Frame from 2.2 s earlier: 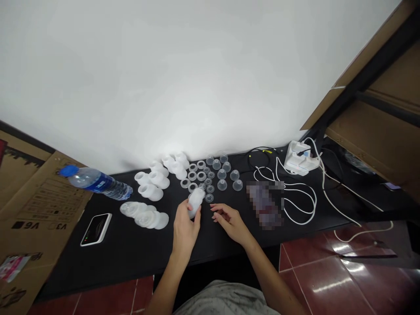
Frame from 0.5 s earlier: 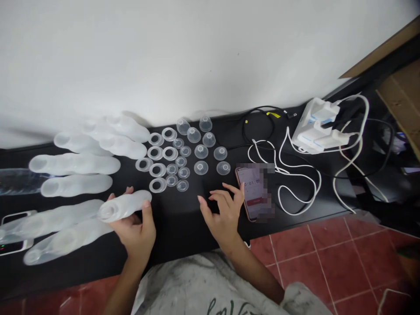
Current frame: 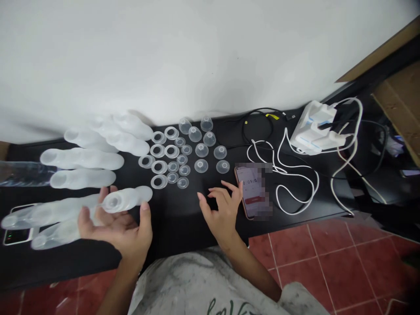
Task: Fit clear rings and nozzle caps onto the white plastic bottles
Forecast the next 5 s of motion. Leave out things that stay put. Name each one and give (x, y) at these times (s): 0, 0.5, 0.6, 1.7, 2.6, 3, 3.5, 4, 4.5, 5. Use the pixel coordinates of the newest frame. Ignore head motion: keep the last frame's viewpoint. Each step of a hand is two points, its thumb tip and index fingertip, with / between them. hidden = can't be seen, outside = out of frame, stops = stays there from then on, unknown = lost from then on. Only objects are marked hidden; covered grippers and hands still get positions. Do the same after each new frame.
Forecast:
white plastic bottle with nozzle cap: (127, 199) (129, 198) (129, 198) (113, 195) stops
clear plastic ring: (159, 181) (159, 181) (159, 181) (159, 181) (161, 196) (173, 206) (172, 206) (167, 203) (171, 202) (173, 205)
clear nozzle cap: (183, 183) (183, 183) (183, 183) (183, 183) (186, 188) (191, 190) (194, 190) (194, 195) (186, 196) (180, 201)
right hand: (202, 194)/(207, 200) (202, 194)/(207, 200) (202, 194)/(207, 200) (201, 196)/(202, 204) (180, 192)/(186, 185) (187, 193)/(189, 183) (193, 191)/(197, 183) (192, 195)/(197, 189) (184, 201)/(189, 191) (178, 208)/(181, 199)

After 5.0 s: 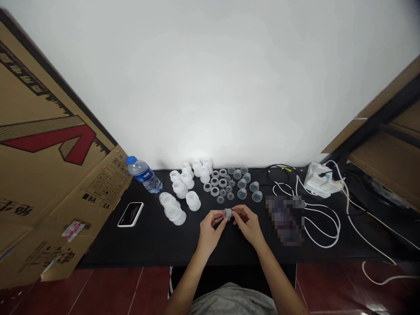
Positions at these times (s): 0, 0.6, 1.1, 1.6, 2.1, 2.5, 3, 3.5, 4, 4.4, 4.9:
right hand: (233, 212)/(232, 211) (233, 212)/(233, 211) (230, 220)/(230, 211) (229, 222)/(228, 211) (229, 219)/(227, 209) (231, 217)/(227, 209) (232, 215)/(227, 210) (234, 214)/(228, 209) (231, 217)/(230, 218) (231, 219)/(224, 217) (231, 221)/(224, 224)

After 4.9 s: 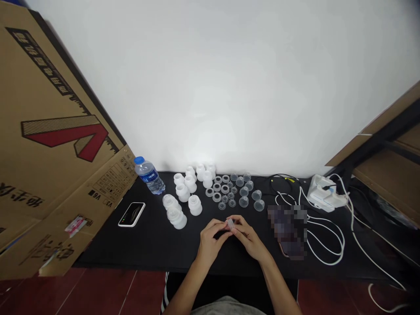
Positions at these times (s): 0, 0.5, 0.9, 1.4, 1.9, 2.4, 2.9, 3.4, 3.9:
clear plastic ring: (230, 224) (231, 224) (233, 224) (233, 222) (234, 223) (244, 220) (238, 220) (235, 223) (238, 219)
clear nozzle cap: (230, 225) (231, 225) (232, 225) (231, 224) (233, 224) (242, 221) (238, 221) (235, 224) (239, 220)
white plastic bottle: (207, 179) (207, 179) (207, 179) (207, 179) (207, 179) (207, 179) (207, 179) (207, 179) (215, 188)
left hand: (231, 231)/(230, 225) (231, 230)/(230, 224) (229, 229)/(231, 225) (228, 228)/(230, 227) (229, 229)/(232, 228) (219, 221)/(218, 210) (210, 217)/(200, 205) (218, 194)/(209, 178) (218, 190)/(215, 183)
right hand: (233, 229)/(225, 231) (232, 231)/(225, 227) (234, 228)/(227, 229) (234, 227)/(243, 224) (236, 223)/(238, 213) (246, 214)/(243, 212) (236, 222)/(238, 214) (234, 224)/(231, 217) (234, 223)/(237, 215)

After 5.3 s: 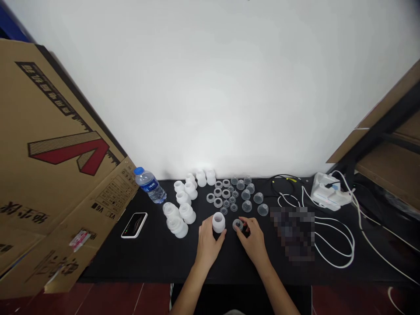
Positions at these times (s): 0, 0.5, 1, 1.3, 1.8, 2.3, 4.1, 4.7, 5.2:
clear plastic ring: (238, 225) (237, 225) (237, 226) (238, 225) (243, 224) (246, 220) stops
clear nozzle cap: (239, 225) (239, 225) (239, 226) (239, 225) (243, 223) (246, 219) stops
right hand: (237, 224)/(238, 220) (239, 223)/(238, 223) (236, 225)/(237, 223) (239, 223)/(237, 218) (242, 221)/(248, 217) (263, 221)/(280, 214) (277, 243)/(299, 229) (293, 247)/(311, 244) (284, 248)/(298, 240)

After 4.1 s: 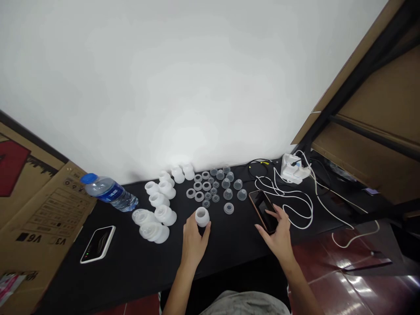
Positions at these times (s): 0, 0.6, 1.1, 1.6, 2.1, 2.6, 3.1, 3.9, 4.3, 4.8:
right hand: (257, 222)/(274, 206) (270, 222)/(284, 216) (263, 225)/(274, 215) (258, 226)/(269, 211) (269, 222)/(279, 214) (256, 219)/(259, 211) (228, 210)/(227, 210) (235, 210)/(234, 209) (233, 212)/(232, 210) (232, 212)/(231, 212)

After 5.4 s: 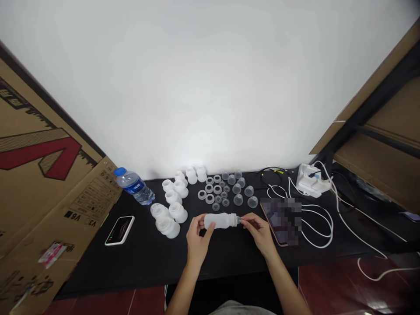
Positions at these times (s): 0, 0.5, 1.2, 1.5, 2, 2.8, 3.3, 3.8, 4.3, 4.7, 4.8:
clear plastic ring: (234, 220) (237, 221) (241, 223) (244, 223) (243, 221) (223, 229) (240, 215) (206, 218) (189, 217) stops
clear nozzle cap: (239, 220) (242, 221) (246, 222) (248, 222) (248, 220) (223, 229) (241, 214) (206, 217) (189, 216) stops
white plastic bottle: (219, 220) (223, 221) (227, 224) (229, 225) (229, 225) (225, 230) (238, 218) (207, 221) (189, 222) stops
left hand: (212, 222)/(207, 217) (218, 227)/(212, 215) (221, 232)/(216, 221) (223, 234)/(219, 218) (224, 234)/(222, 218) (227, 236)/(227, 224) (222, 232)/(221, 232) (215, 241)/(219, 251) (206, 244)/(214, 251) stops
right hand: (243, 220)/(241, 220) (246, 216)/(247, 228) (240, 224)/(238, 220) (243, 223)/(240, 218) (243, 222)/(240, 220) (235, 240)/(231, 218) (234, 224)/(238, 216) (204, 229)/(206, 220) (186, 232)/(189, 221) stops

